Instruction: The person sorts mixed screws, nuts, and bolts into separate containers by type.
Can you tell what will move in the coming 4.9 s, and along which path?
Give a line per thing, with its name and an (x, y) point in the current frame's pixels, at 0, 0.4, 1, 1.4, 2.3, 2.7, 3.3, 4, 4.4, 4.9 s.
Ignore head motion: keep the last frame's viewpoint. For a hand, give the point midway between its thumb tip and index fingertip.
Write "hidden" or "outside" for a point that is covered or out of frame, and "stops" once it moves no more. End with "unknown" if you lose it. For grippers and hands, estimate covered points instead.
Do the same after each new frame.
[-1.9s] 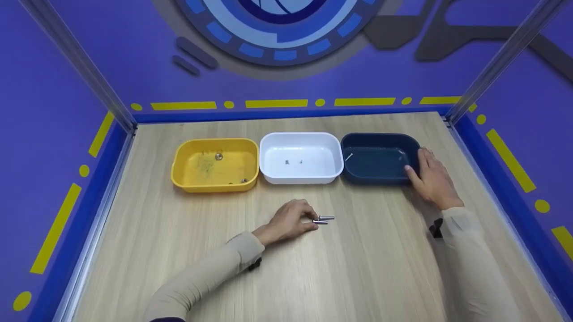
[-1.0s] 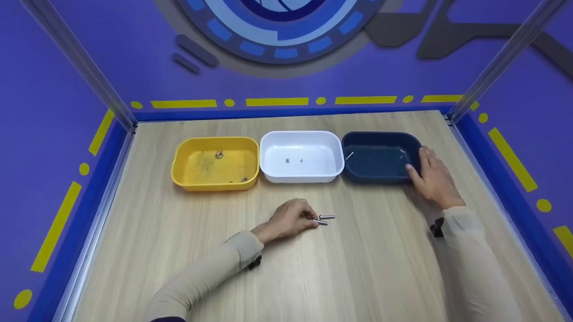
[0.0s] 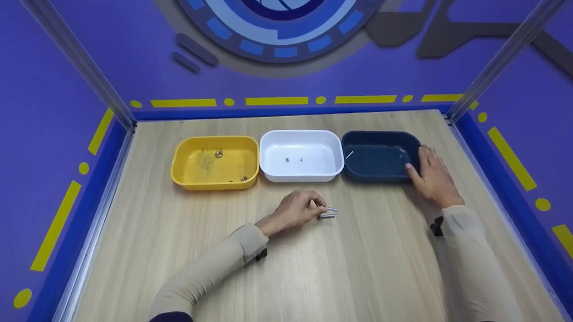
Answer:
slim silver bolt: (329, 208) (340, 198) (351, 185) (361, 177) (377, 159) (386, 151) (387, 138) (374, 161) (367, 174) (367, 174)
left hand: (328, 212) (338, 201) (351, 189) (360, 180) (375, 163) (385, 155) (386, 142) (387, 142) (384, 141) (382, 145)

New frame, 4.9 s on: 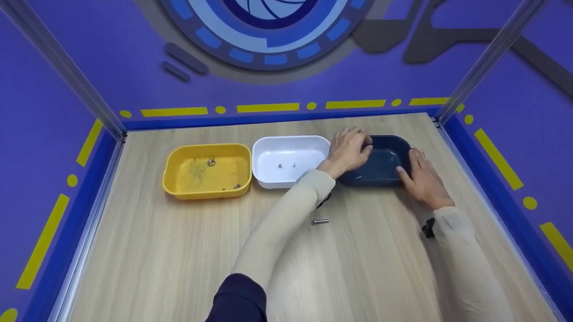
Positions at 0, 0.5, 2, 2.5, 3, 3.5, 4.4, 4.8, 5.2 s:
left hand: (373, 149) (370, 160) (335, 206) (326, 215) (323, 223) (322, 226) (320, 225) stops

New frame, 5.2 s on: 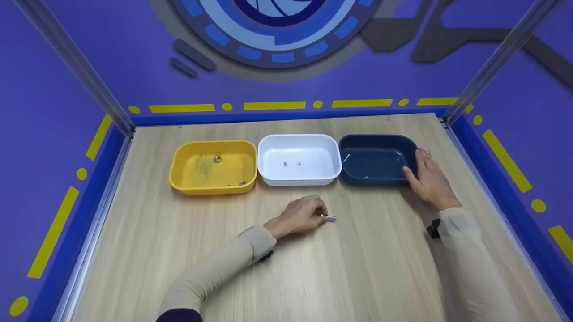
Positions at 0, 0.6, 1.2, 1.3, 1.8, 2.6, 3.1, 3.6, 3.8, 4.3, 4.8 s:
silver hex-head bolt: (329, 216) (346, 207) (364, 192) (366, 189) (376, 174) (382, 151) (383, 144) (370, 170) stops
left hand: (328, 220) (344, 211) (362, 196) (364, 193) (374, 178) (380, 156) (379, 150) (380, 146) (379, 146) (376, 148) (368, 161)

